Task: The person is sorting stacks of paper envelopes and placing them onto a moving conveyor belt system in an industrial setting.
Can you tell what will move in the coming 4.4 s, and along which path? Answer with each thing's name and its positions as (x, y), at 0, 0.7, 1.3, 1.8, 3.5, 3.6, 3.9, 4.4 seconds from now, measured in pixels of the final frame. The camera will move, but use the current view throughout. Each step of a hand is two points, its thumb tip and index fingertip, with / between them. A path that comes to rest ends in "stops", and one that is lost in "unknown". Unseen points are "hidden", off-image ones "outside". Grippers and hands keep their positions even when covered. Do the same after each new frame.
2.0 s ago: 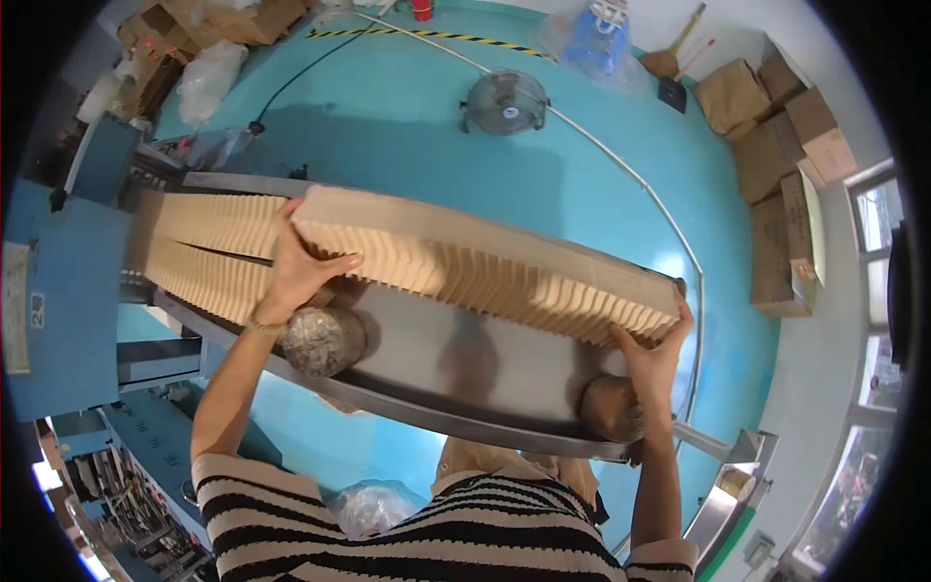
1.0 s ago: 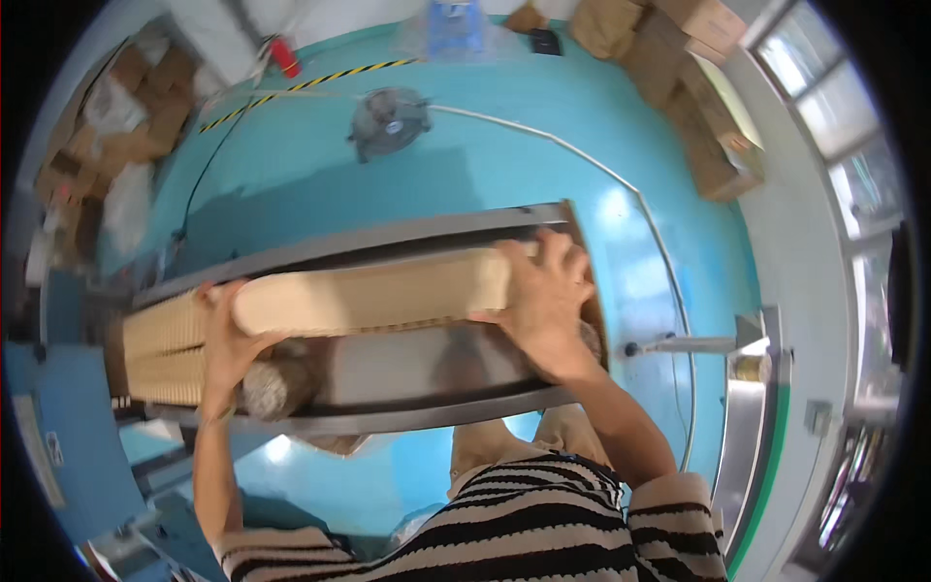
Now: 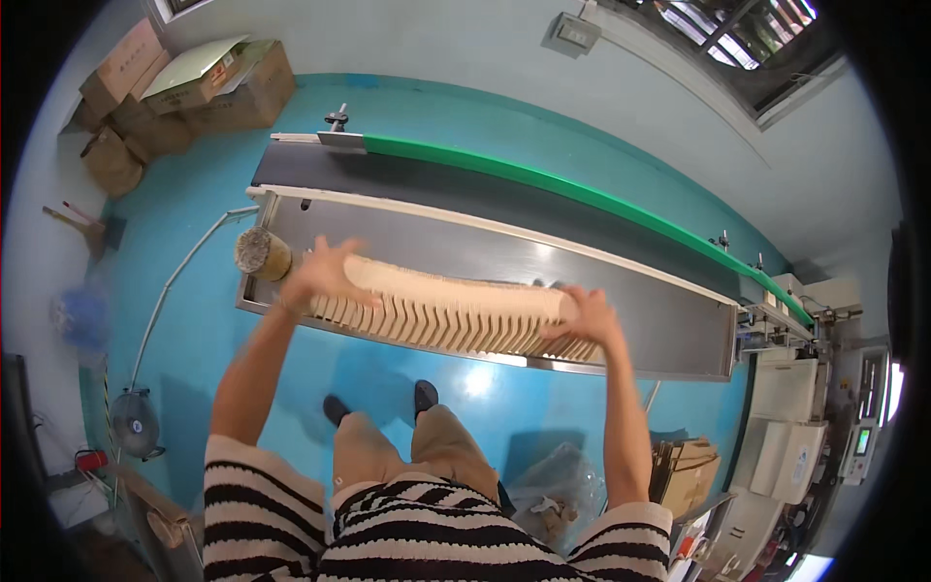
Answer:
long row of tan paper envelopes: (444, 310) (449, 267) (460, 273) (462, 264) (447, 262) (446, 262) (439, 263) (429, 261)
small tan envelope bundle: hidden hidden (640, 203) (713, 209) stops
small tan envelope bundle: hidden hidden hidden hidden (621, 190) (621, 195) (690, 187) (690, 187)
left hand: (366, 287)/(351, 249) (331, 255)/(307, 221) (558, 284)/(561, 255) (552, 281)/(558, 250) (532, 284)/(546, 249) (532, 284)/(545, 250) (530, 281)/(541, 248) (523, 281)/(532, 250)
right hand: (548, 326)/(576, 287) (554, 284)/(570, 278) (568, 274)/(566, 280) (576, 267)/(577, 268) (549, 275)/(549, 280) (555, 274)/(553, 279) (555, 265)/(551, 266) (572, 252)/(568, 255)

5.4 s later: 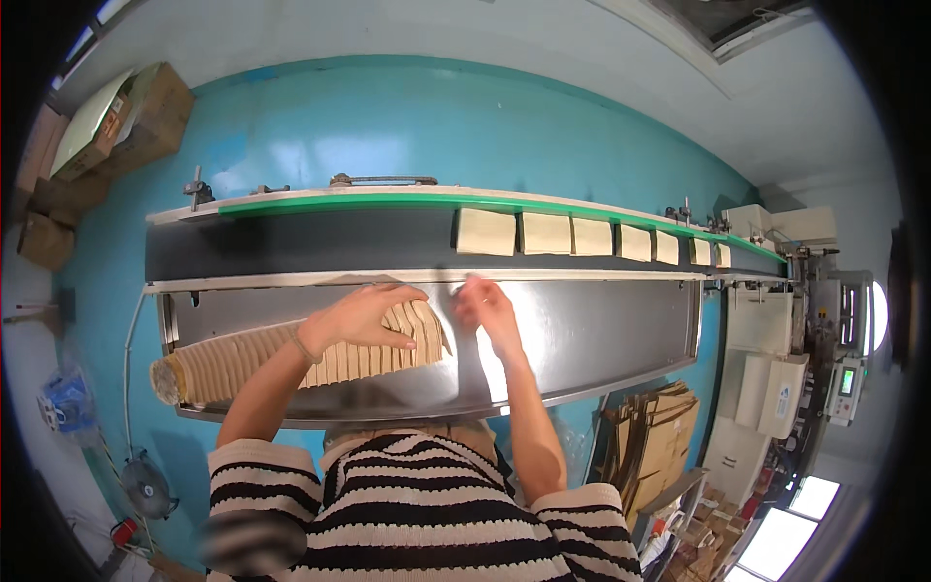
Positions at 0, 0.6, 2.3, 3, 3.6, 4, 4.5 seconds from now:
long row of tan paper envelopes: (308, 354) (299, 354) (305, 360) (291, 354) (297, 350) (285, 350) (275, 347)
small tan envelope bundle: hidden hidden (529, 232) (578, 220) stops
small tan envelope bundle: hidden hidden hidden hidden (390, 325) (569, 222) (569, 222)
left hand: (412, 347)/(422, 299) (403, 346)/(414, 299) (395, 353)/(396, 307) (396, 346)/(405, 292) (385, 350)/(393, 299) (380, 347)/(385, 301) (364, 345)/(374, 296)
right hand: (467, 286)/(466, 286) (421, 314)/(433, 302) (523, 242)/(548, 238) (423, 314)/(425, 303) (406, 328)/(411, 318) (432, 287)/(429, 288) (425, 305)/(427, 301)

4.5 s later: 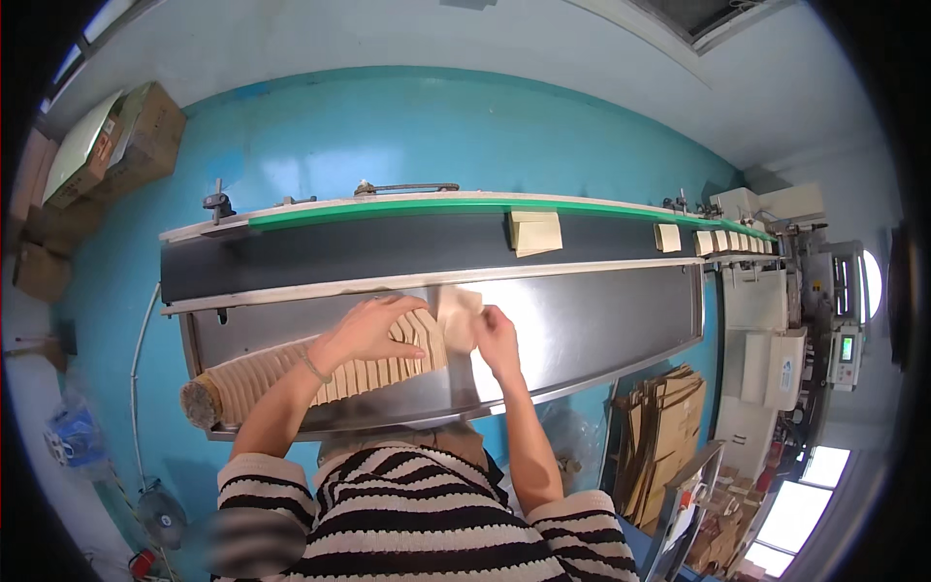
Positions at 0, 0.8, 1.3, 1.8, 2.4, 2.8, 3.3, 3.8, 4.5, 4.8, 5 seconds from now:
long row of tan paper envelopes: (323, 368) (314, 368) (310, 365) (303, 367) (304, 363) (305, 364) (296, 363) (284, 354) (273, 350) stops
small tan envelope bundle: (460, 316) (610, 227) (610, 227) (610, 227) (610, 227) (610, 227) (610, 227) (610, 227) hidden hidden hidden
small tan envelope bundle: hidden hidden (414, 333) (458, 237) (458, 237) (543, 230) stops
small tan envelope bundle: hidden hidden hidden (359, 327) (382, 308) (451, 229) stops
small tan envelope bundle: hidden hidden hidden hidden hidden hidden (370, 327) (441, 230) stops
small tan envelope bundle: hidden hidden hidden hidden hidden hidden hidden hidden (305, 309) (343, 244) (343, 244)
left hand: (421, 357)/(424, 306) (407, 356)/(409, 309) (397, 357)/(399, 307) (384, 363)/(390, 309) (377, 358)/(383, 311) (369, 361)/(373, 317) (360, 358)/(367, 308) (341, 344)/(341, 286) (326, 344)/(330, 290) (321, 344)/(324, 291) (314, 345)/(318, 295)
right hand: (472, 311)/(471, 307) (429, 315)/(432, 309) (415, 332)/(417, 328) (401, 334)/(410, 323) (416, 297)/(422, 296) (545, 249)/(547, 254) (402, 322)/(406, 319) (355, 311)/(363, 306) (356, 313)/(363, 310) (358, 294)/(367, 290) (342, 319)/(349, 312)

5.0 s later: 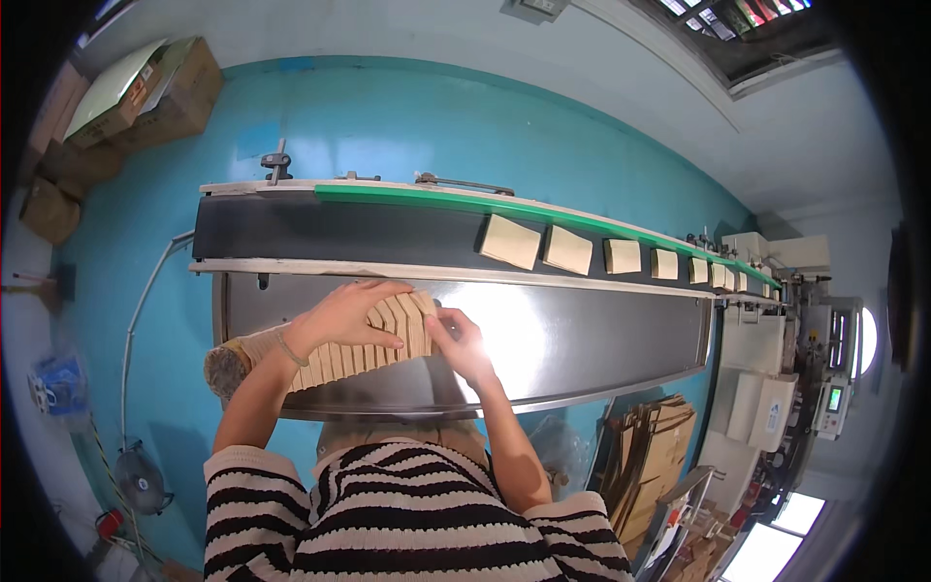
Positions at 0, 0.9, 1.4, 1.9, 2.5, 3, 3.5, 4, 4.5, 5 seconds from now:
long row of tan paper envelopes: (335, 349) (309, 344) (296, 342) (300, 336) (284, 333) (273, 331) (279, 314) (241, 307) (215, 310) (220, 306)
small tan envelope bundle: hidden (398, 292) (436, 239) stops
small tan envelope bundle: hidden hidden (384, 307) (470, 216) stops
small tan envelope bundle: hidden hidden hidden (354, 311) (366, 246) (401, 222) stops
small tan envelope bundle: hidden hidden hidden hidden hidden (314, 294) (362, 214) stops
small tan envelope bundle: hidden hidden hidden hidden hidden hidden hidden hidden (225, 267) (247, 216)
left hand: (400, 348)/(408, 290) (369, 345)/(378, 290) (346, 340)/(354, 292) (335, 342)/(348, 291) (310, 339)/(320, 295) (306, 333)/(315, 294) (279, 321)/(292, 284) (249, 311)/(262, 272) (234, 310)/(243, 273) (228, 308)/(235, 273)
right hand: (429, 320)/(432, 312) (430, 290)/(427, 292) (401, 299)/(401, 302) (369, 314)/(371, 313) (362, 272)/(363, 275) (346, 293)/(351, 291) (371, 261)/(377, 261) (276, 296)/(286, 284) (280, 265)/(288, 264) (262, 287)/(271, 284)

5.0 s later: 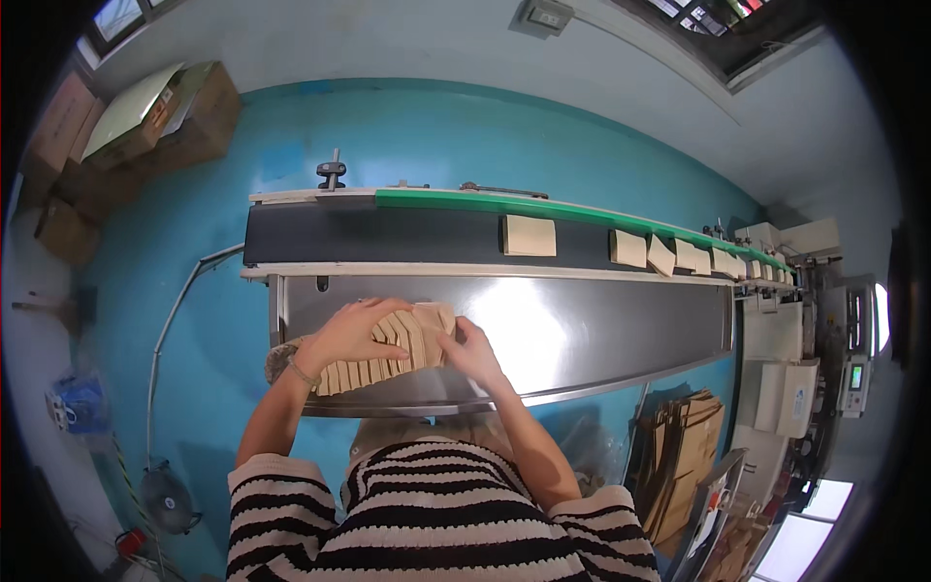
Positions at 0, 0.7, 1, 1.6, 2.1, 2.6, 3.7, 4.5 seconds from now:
long row of tan paper envelopes: (375, 354) (356, 355) (348, 351) (330, 349) (325, 342) (310, 343) (336, 301) (334, 300)
small tan envelope bundle: hidden (393, 332) (412, 255) (424, 231) stops
small tan envelope bundle: hidden hidden hidden (390, 266) (491, 236) stops
small tan envelope bundle: hidden hidden hidden hidden (335, 317) (354, 262) (414, 234) (414, 234)
left hand: (407, 358)/(410, 310) (388, 360)/(392, 308) (374, 354)/(377, 307) (355, 351)/(357, 309) (339, 348)/(347, 304) (331, 342)/(330, 305) (352, 309)/(305, 281) (344, 312)/(305, 278)
right hand: (439, 329)/(442, 324) (404, 330)/(407, 323) (428, 277)/(423, 279) (406, 277)/(403, 279) (359, 323)/(363, 324) (392, 274)/(390, 280) (373, 283)/(379, 288) (356, 294)/(361, 295)

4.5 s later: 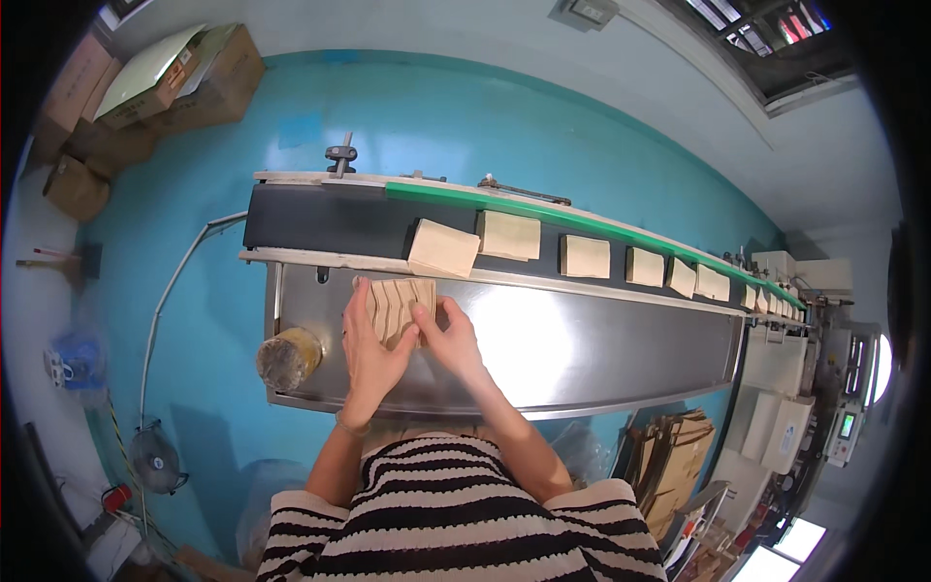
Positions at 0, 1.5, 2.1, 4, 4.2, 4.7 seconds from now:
long row of tan paper envelopes: (396, 311) (392, 306) (361, 294) (347, 221) stops
small tan envelope bundle: hidden hidden (419, 294) (500, 247) (468, 267) (429, 291)
left hand: (410, 330)/(360, 280) (397, 319)/(363, 280) (377, 307)/(349, 275) (337, 243)/(343, 224) (394, 285)/(371, 243) (407, 291)/(407, 275)
right hand: (426, 305)/(427, 305) (422, 307)/(439, 300) (420, 287)/(420, 289) (486, 249)/(508, 254) (452, 274)/(463, 265) (437, 291)/(442, 271)

